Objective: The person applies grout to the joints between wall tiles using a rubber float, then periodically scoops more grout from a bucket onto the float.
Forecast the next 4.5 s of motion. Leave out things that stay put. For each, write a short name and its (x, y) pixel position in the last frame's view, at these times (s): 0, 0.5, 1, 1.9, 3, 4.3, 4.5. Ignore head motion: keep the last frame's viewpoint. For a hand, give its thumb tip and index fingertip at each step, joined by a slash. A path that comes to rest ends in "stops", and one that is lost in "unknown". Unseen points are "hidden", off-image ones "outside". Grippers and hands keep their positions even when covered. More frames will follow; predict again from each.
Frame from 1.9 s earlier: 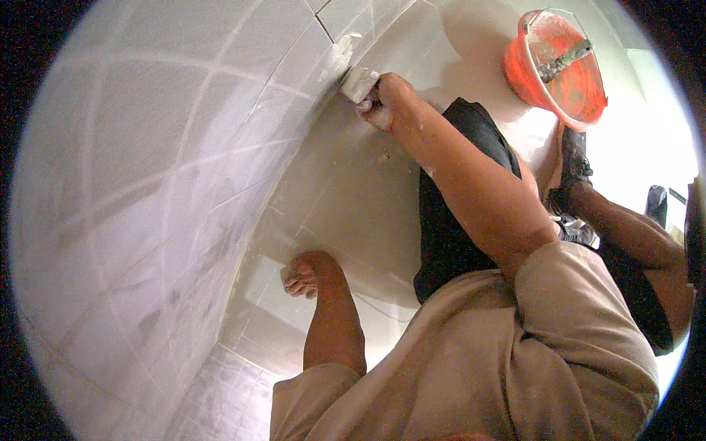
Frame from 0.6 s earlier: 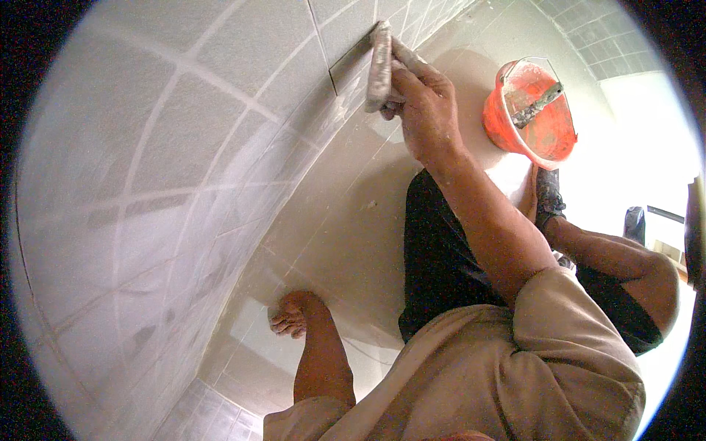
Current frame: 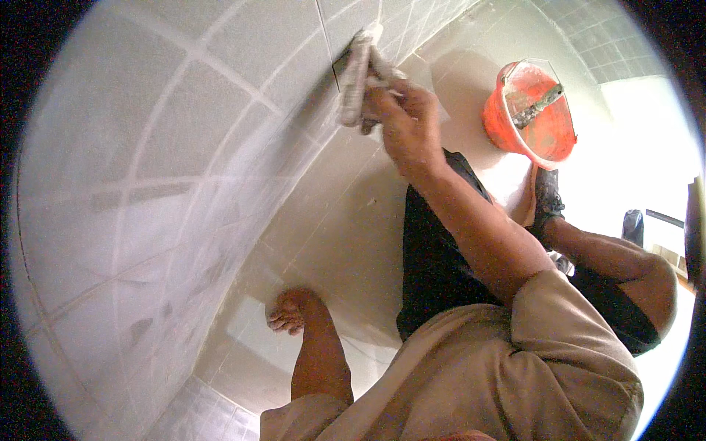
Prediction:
rubber grout float: (357, 77) (380, 90) (436, 44) (401, 66) (303, 166) (262, 223) (284, 217)
left hand: (287, 321)/(289, 322) (293, 334)/(290, 333) (299, 335)/(301, 325) (293, 330)/(295, 328) (295, 323)/(287, 329) (300, 330)/(286, 337) (303, 336)/(291, 341)
right hand: (365, 93)/(353, 97) (388, 80)/(374, 85) (431, 44)/(417, 51) (414, 50)/(392, 53) (324, 168)/(306, 154) (295, 231)/(278, 222) (306, 224)/(288, 216)

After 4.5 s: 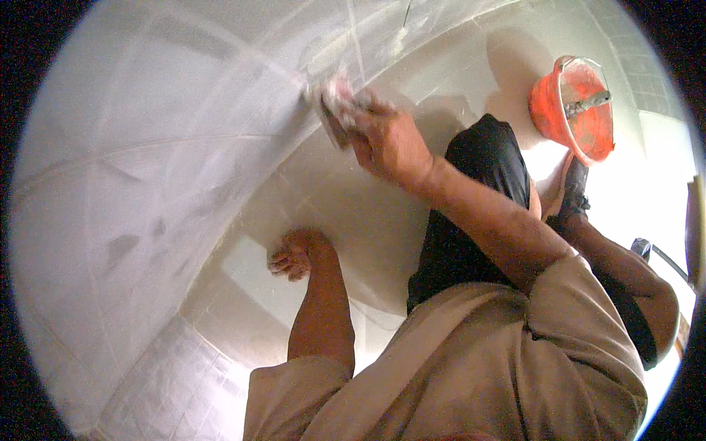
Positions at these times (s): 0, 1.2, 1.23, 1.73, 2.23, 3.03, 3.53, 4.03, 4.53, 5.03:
rubber grout float: (333, 110) (367, 71) (374, 86) (320, 126) (430, 66) (435, 51) (413, 65) (418, 22) (403, 74) (439, 69)
left hand: (297, 268)/(283, 272) (283, 274)/(278, 278) (284, 273)/(280, 277) (291, 270)/(288, 269) (296, 257)/(294, 260) (291, 239)/(285, 249) (290, 253)/(283, 258) (286, 270)/(290, 265) (297, 238)/(289, 248) (290, 252)/(297, 256)
right hand: (354, 125)/(340, 108) (376, 71)/(384, 92) (388, 69)/(390, 89) (350, 120)/(346, 132) (438, 65)/(428, 58) (450, 47)/(433, 37) (425, 56)/(407, 51) (441, 41)/(428, 19) (411, 68)/(406, 72) (454, 62)/(447, 59)

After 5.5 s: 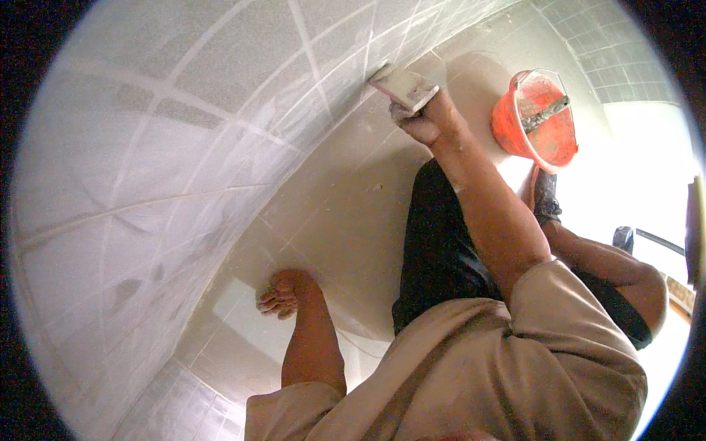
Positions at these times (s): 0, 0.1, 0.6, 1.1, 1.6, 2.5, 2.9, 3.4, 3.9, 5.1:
rubber grout float: (403, 88) (404, 88) (375, 108) (377, 61) (346, 71) (417, 70) outside outside (326, 79) (317, 50)
left hand: (277, 302)/(270, 310) (279, 310)/(269, 315) (285, 303)/(272, 307) (271, 294)/(256, 307) (290, 302)/(279, 309) (272, 299)/(257, 307) (273, 294)/(260, 306) (278, 312)/(265, 311) (269, 303)/(257, 312) (281, 291)/(268, 300)
right hand: (410, 78)/(402, 74) (411, 87)/(402, 85) (383, 100)/(377, 96) (401, 60)/(392, 33) (376, 60)/(357, 69) (415, 79)/(405, 55) (427, 2)/outside (438, 2)/outside (373, 54)/(355, 66) (368, 38)/(361, 14)

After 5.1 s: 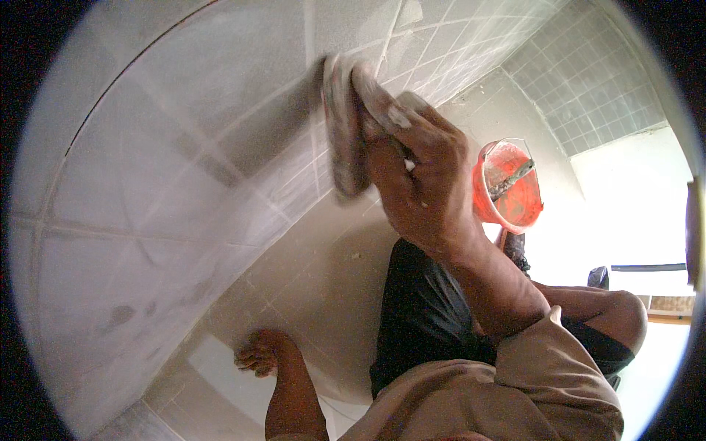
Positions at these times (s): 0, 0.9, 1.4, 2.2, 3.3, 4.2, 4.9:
rubber grout float: (344, 127) (380, 179) (310, 216) (496, 72) (474, 29) (466, 16) (505, 208)
left hand: (258, 346)/(245, 353) (255, 353)/(239, 362) (253, 346)/(238, 361) (276, 346)/(256, 358) (268, 368)/(254, 368) (257, 346)/(247, 358) (260, 306)/(252, 301)
right hand: (384, 123)/(381, 102) (384, 167)/(375, 160) (319, 212)/(304, 216) (507, 89)/(509, 57) (498, 45)/(495, 43) (487, 28)/(484, 26) (518, 206)/(500, 202)

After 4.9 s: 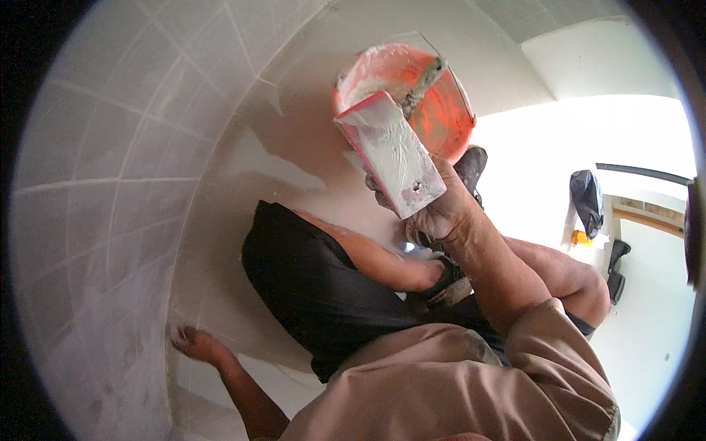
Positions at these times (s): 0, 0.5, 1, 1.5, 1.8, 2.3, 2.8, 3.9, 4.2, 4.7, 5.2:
rubber grout float: (389, 153) (390, 120) hidden hidden hidden hidden hidden (373, 117) (333, 43) (336, 54) (338, 63)
grout-covered putty knife: (422, 86) (422, 86) (422, 86) (422, 86) (422, 86) (422, 86) (422, 86) (422, 86) (422, 86) (406, 111) (389, 137)
left hand: (182, 329)/(177, 324) (240, 205)/(232, 194) (216, 304)/(198, 296) (216, 305)/(195, 298) (218, 303)/(195, 295) (217, 306)/(197, 300) (223, 306)/(199, 301) (352, 126)/(343, 95) (317, 48)/(325, 42) (332, 58)/(334, 53) (333, 63)/(335, 65)
right hand: (415, 144)/(378, 145) (421, 115)/(385, 89) unknown

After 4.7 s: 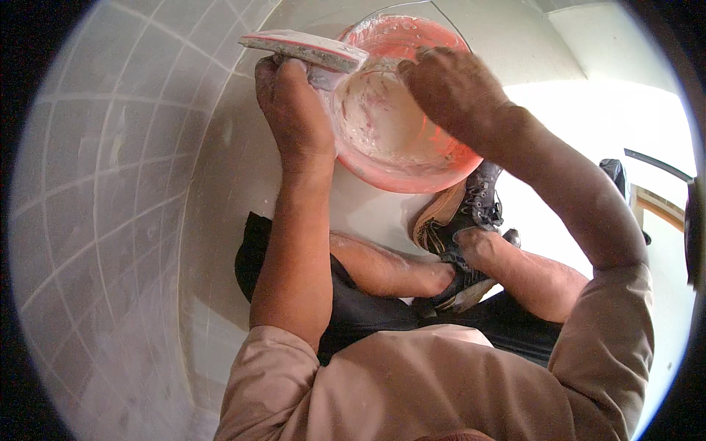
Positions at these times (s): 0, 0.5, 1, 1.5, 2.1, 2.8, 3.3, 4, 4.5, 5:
rubber grout float: (304, 51) (306, 63) (349, 60) (392, 69) (402, 69) (338, 52) (336, 32) (319, 52) (342, 119) (381, 27)
grout-covered putty knife: (331, 180) (390, 152) (427, 150) (441, 150) (464, 168) (451, 139) (507, 58) (476, 97) (449, 133) (449, 133)
left hand: (297, 58)/(305, 48) (297, 67)/(305, 65) (345, 65)/(344, 66) (390, 69)/(391, 64) (391, 64)/(389, 69) (328, 57)/(335, 51) (319, 59)/(320, 24) (288, 73)/(312, 24) (280, 162)/(299, 98) (243, 282)/(230, 286)
right hand: (435, 96)/(430, 84) (427, 170)/(423, 162) (439, 131)/(433, 127) (465, 134)/(458, 129) (482, 191)/(476, 171) (477, 180)/(468, 155) (526, 148)/(526, 105) (508, 137)/(493, 103) (389, 119)/(351, 121) (456, 12)/(343, 7)

